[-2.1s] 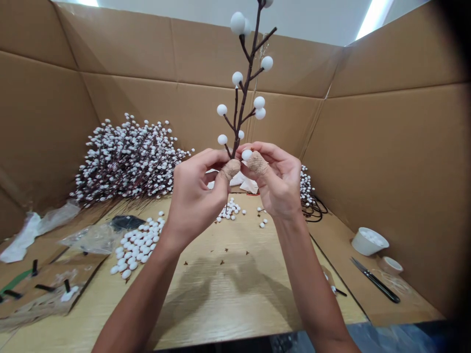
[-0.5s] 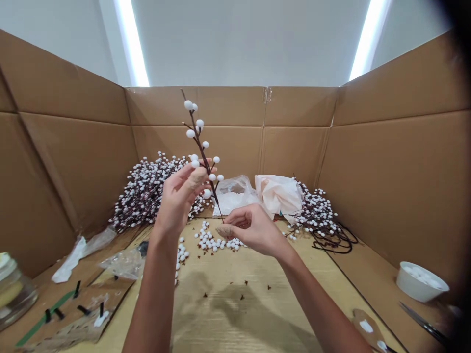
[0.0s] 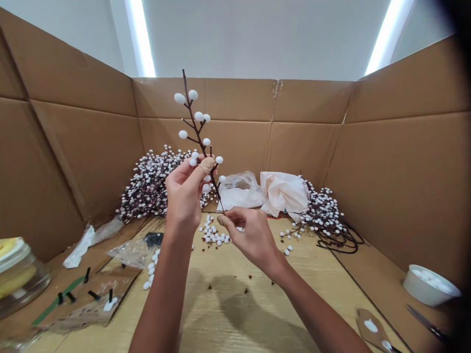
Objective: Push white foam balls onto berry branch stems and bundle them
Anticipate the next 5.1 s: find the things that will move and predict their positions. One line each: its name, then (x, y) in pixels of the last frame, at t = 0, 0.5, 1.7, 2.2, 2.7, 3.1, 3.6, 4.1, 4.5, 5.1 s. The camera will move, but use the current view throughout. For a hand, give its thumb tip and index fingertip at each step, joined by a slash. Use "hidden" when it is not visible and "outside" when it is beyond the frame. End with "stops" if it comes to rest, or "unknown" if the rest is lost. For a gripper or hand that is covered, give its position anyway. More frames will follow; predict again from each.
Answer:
brown berry branch: (202, 145) (203, 142) (230, 155) (233, 154) (231, 154) (237, 155) (267, 164) (282, 176) (278, 176) (276, 178)
white foam ball: hidden hidden hidden hidden hidden (245, 195) (297, 178) (302, 181) (294, 184) (286, 188)
left hand: (215, 161)/(212, 160) (219, 161)/(219, 161) (246, 173)/(243, 176) (246, 173)/(244, 177) (245, 175)/(243, 176) (252, 177)/(248, 176) (278, 189)/(272, 185) (291, 198)/(287, 193) (286, 198)/(281, 193) (286, 201)/(278, 196)
right hand: (220, 218)/(220, 228) (218, 224)/(218, 227) (234, 236)/(224, 235) (219, 244)/(218, 241) (222, 240)/(215, 236) (246, 209)/(248, 200) (298, 187)/(295, 175) (312, 179)/(301, 178) (303, 182)/(294, 183) (291, 185)/(288, 182)

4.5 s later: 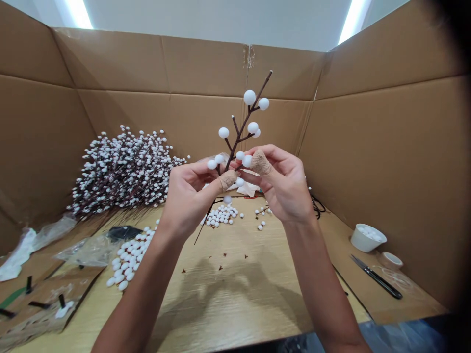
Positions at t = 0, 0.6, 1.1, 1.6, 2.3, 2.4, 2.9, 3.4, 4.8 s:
brown berry branch: (233, 153) (230, 156) (229, 156) (228, 156) (196, 139) (206, 138) (164, 158) (162, 163) (217, 191)
white foam ball: (247, 161) (240, 165) (237, 167) (234, 167) (206, 134) (214, 134) hidden hidden hidden
left hand: (241, 177)/(236, 172) (242, 181)/(234, 176) (241, 179)/(231, 178) (241, 180)/(229, 184) (199, 152)/(211, 153) (183, 144)/(208, 155) (161, 142)/(155, 139) (171, 144)/(169, 148) (232, 171)/(229, 167)
right hand: (255, 157)/(248, 159) (243, 162)/(243, 160) (240, 165)/(239, 161) (236, 166)/(234, 162) (196, 217)/(200, 217) (198, 212)/(200, 213) (191, 220)/(201, 231) (203, 206)/(199, 210) (242, 160)/(238, 152)

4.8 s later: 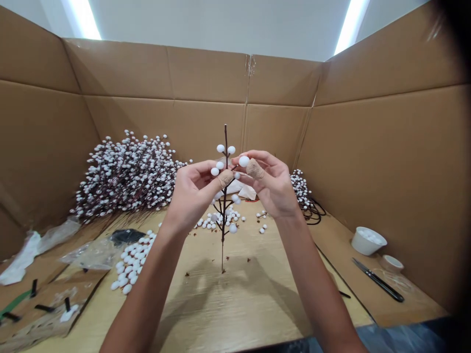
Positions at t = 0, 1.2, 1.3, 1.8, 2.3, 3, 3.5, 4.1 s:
brown berry branch: (224, 194) (221, 195) (221, 195) (229, 200) (204, 208) (202, 209) (210, 221) (223, 229)
white foam ball: (244, 161) (234, 169) (234, 169) (234, 168) (217, 181) (215, 186) (228, 199) (238, 203)
left hand: (239, 176)/(235, 172) (242, 177)/(234, 179) (243, 176)/(234, 179) (221, 172)/(217, 149) (218, 161)/(215, 162) (218, 162)/(217, 162) (236, 175)/(234, 173) (243, 180)/(243, 177)
right hand: (248, 165)/(244, 157) (235, 173)/(235, 164) (235, 174)/(235, 165) (236, 173)/(236, 164) (223, 183)/(220, 173) (227, 224)/(230, 221) (250, 155)/(243, 151) (248, 159)/(241, 156)

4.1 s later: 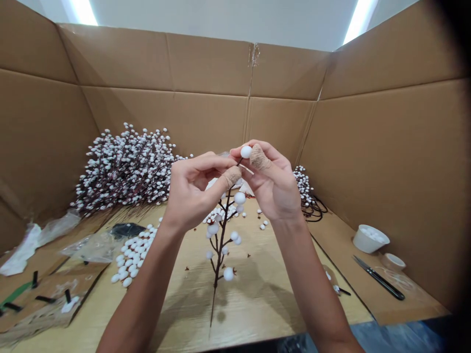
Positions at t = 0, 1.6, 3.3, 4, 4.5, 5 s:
brown berry branch: (224, 226) (190, 203) hidden hidden hidden hidden
white foam ball: (246, 152) (174, 138) hidden hidden hidden hidden
left hand: (245, 174)/(245, 171) (182, 147)/(183, 150) (129, 147)/(118, 169) (184, 145)/(189, 166) (221, 161)/(217, 181) (226, 165)/(215, 191)
right hand: (251, 151)/(244, 149) (191, 269)/(195, 263) unknown

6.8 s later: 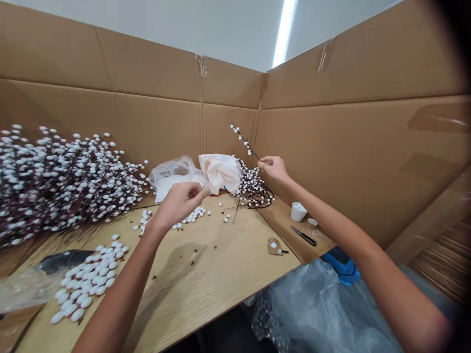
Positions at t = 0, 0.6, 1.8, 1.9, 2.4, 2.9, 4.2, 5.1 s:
sparse brown berry branch: (246, 143) (220, 170) (197, 195) (197, 194) (195, 196) (208, 195) stops
left hand: (210, 191)/(201, 205) (220, 218)/(221, 226) (208, 240)/(210, 236) (208, 240)/(210, 235) (206, 240)/(207, 233) (214, 245)/(218, 238) stops
right hand: (259, 164)/(258, 164) (211, 203)/(212, 204) (202, 223)/(196, 234) (200, 225)/(196, 235) (201, 223)/(194, 234) (205, 219)/(195, 241) stops

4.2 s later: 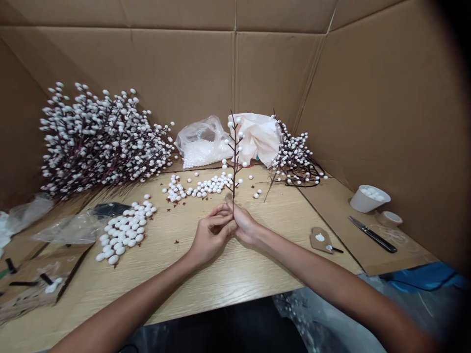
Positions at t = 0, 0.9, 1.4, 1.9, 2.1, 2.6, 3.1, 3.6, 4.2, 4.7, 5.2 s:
sparse brown berry branch: (235, 157) (233, 156) (233, 156) (233, 156) (232, 157) (224, 164) (215, 153) (223, 152) (226, 156) (222, 163) (210, 164)
small black glue applicator stick: (336, 249) (336, 249) (336, 249) (336, 249) (336, 249) (336, 249) (336, 249) (338, 245) (343, 236) (275, 198) (225, 181)
left hand: (240, 223)/(245, 218) (240, 224)/(244, 217) (240, 225)/(244, 217) (240, 224)/(245, 217) (240, 224)/(244, 218) (234, 222)/(234, 217) (236, 221)/(231, 220) (238, 223)/(235, 222) (240, 225)/(235, 226) (237, 225)/(233, 229) (231, 219)/(227, 220)
right hand: (229, 189)/(215, 214) (228, 191)/(214, 215) (227, 190)/(216, 215) (228, 190)/(214, 215) (227, 190)/(214, 215) (223, 191)/(214, 207) (325, 211)/(319, 211) (341, 247)/(339, 249) (346, 237)/(343, 241) (280, 200)/(277, 199) (234, 184)/(229, 184)

